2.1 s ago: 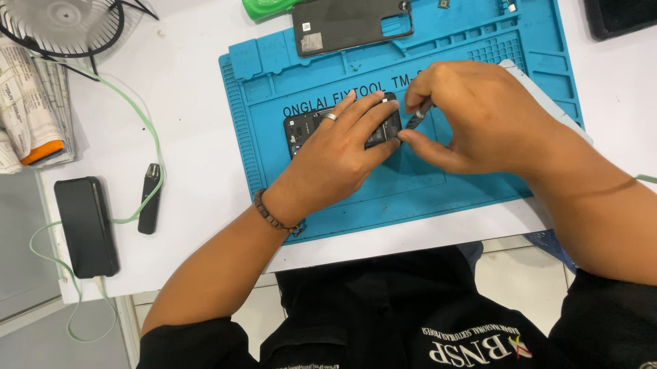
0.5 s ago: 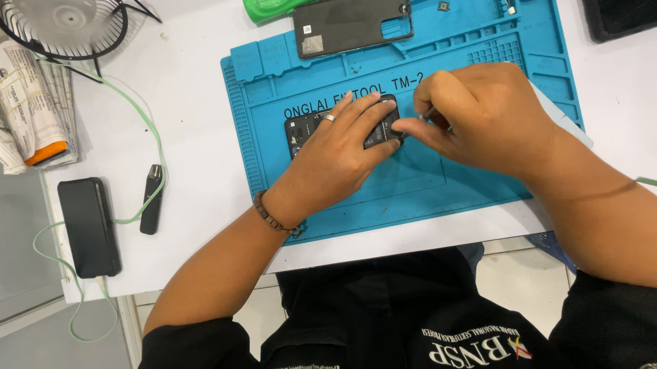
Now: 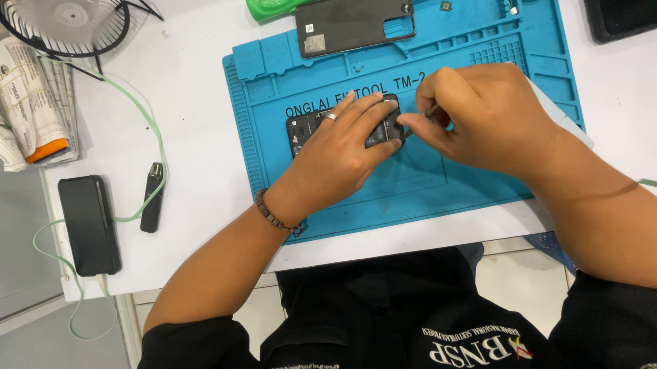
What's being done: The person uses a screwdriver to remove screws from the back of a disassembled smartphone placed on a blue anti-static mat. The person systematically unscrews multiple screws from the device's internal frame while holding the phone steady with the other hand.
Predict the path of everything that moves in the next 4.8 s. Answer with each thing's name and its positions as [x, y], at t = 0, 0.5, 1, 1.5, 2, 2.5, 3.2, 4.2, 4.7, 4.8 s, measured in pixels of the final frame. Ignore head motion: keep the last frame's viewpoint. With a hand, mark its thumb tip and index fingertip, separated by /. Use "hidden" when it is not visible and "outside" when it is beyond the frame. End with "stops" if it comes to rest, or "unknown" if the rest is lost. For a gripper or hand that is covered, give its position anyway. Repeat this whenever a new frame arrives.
gray precision screwdriver: [426, 115] [424, 118] [424, 118] [422, 119] [421, 118] [424, 116] [437, 103] [445, 77] [449, 71] [452, 69]
left hand: [386, 148]/[396, 143] [384, 148]/[397, 142] [385, 148]/[397, 142] [383, 148]/[397, 142] [387, 147]/[396, 142] [387, 144]/[393, 135] [392, 132]/[388, 135] [348, 63]/[349, 64] [381, 146]/[386, 91] [380, 146]/[392, 90]
right hand: [403, 113]/[436, 107] [413, 121]/[428, 113] [419, 124]/[422, 110] [423, 131]/[419, 109] [417, 134]/[416, 111] [391, 139]/[425, 102] [421, 114]/[442, 92] [427, 82]/[449, 62] [431, 75]/[457, 57] [436, 71]/[463, 52]

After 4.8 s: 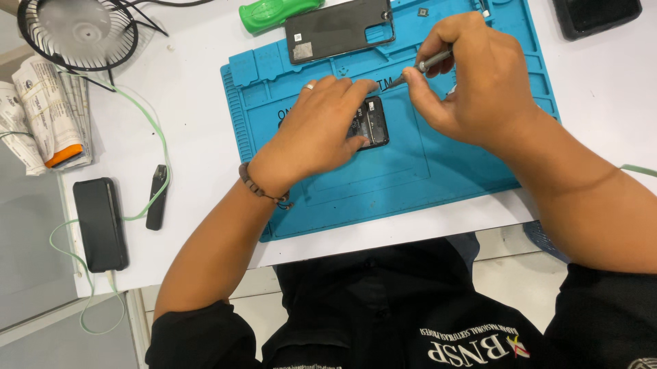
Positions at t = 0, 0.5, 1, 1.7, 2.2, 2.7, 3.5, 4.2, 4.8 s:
black smartphone with exposed internals: [334, 131] [334, 130] [336, 128] [346, 131] [361, 143] [367, 145] stops
gray precision screwdriver: [423, 67] [429, 59] [452, 34] [424, 66] [420, 74] [406, 88] [402, 93] [406, 90] [405, 89]
left hand: [366, 143]/[373, 89] [365, 143]/[376, 84] [336, 95]/[325, 65] [341, 167]/[320, 112] [349, 177]/[335, 125] [368, 183]/[362, 122] [382, 169]/[372, 122] stops
right hand: [410, 70]/[431, 51] [410, 59]/[436, 42] [437, 31]/[469, 17] [415, 70]/[431, 46] [410, 75]/[425, 50] [393, 93]/[405, 69] [386, 93]/[402, 79] [377, 102]/[409, 72] [384, 96]/[405, 72]

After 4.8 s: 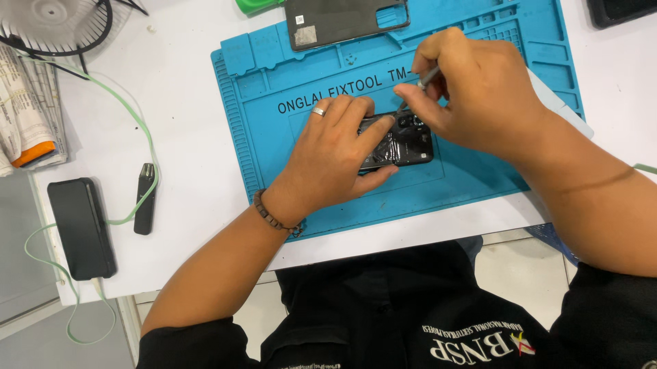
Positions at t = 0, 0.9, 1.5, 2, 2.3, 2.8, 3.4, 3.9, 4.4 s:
right hand: [398, 89]/[425, 63] [389, 98]/[421, 66] [408, 95]/[414, 73] [410, 99]/[413, 73] [387, 101]/[422, 67] [387, 106]/[420, 71] [403, 91]/[421, 75] stops

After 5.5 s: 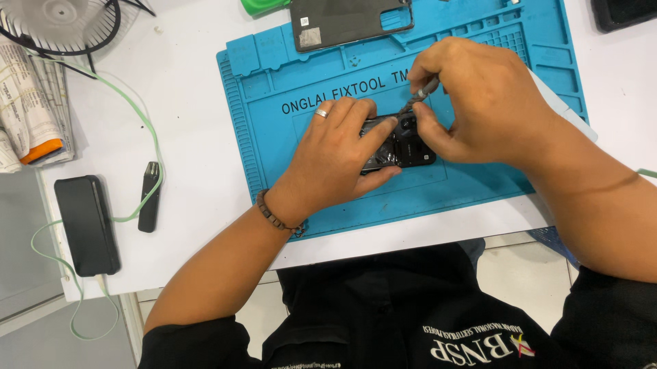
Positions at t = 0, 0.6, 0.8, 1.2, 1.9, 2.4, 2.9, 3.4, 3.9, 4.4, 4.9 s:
gray precision screwdriver: [422, 93] [423, 91] [424, 91] [427, 89] [427, 87] [449, 69] [453, 57] [452, 60] [449, 72] [447, 73] [444, 75]
left hand: [400, 171]/[390, 121] [400, 169]/[389, 121] [400, 169]/[390, 121] [398, 171]/[390, 121] [401, 172]/[388, 118] [382, 111]/[374, 123] [349, 59]/[354, 60] [359, 67]/[348, 76] [393, 176]/[396, 121] [387, 174]/[385, 117] [386, 173]/[384, 117]
right hand: [421, 104]/[417, 77] [396, 102]/[421, 70] [407, 94]/[421, 72] [399, 95]/[428, 70] [415, 95]/[427, 68] [432, 71]/[469, 38] [435, 63]/[466, 30] [438, 64]/[464, 33] [439, 70]/[448, 46] [436, 72]/[449, 48] [434, 71]/[447, 49]

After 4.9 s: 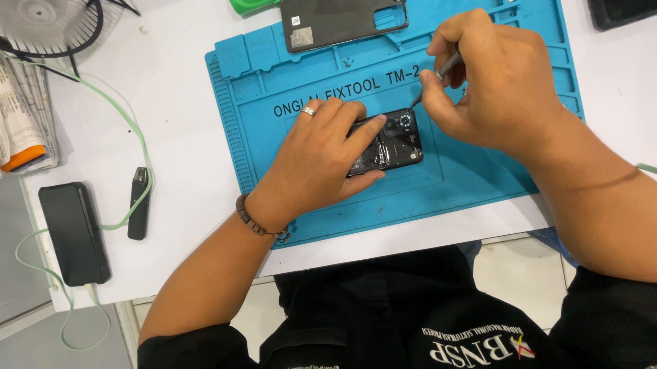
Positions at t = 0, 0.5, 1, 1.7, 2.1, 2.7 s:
gray precision screwdriver: [439, 75] [435, 82] [434, 85] [433, 80] [430, 85] [434, 77]
left hand: [381, 176]/[378, 119] [383, 177]/[378, 118] [382, 175]/[379, 117] [404, 168]/[401, 114] stops
right hand: [429, 71]/[442, 48] [434, 91]/[430, 66] [410, 97]/[438, 65] [407, 108]/[434, 62] [440, 102]/[425, 78] [426, 101]/[431, 63]

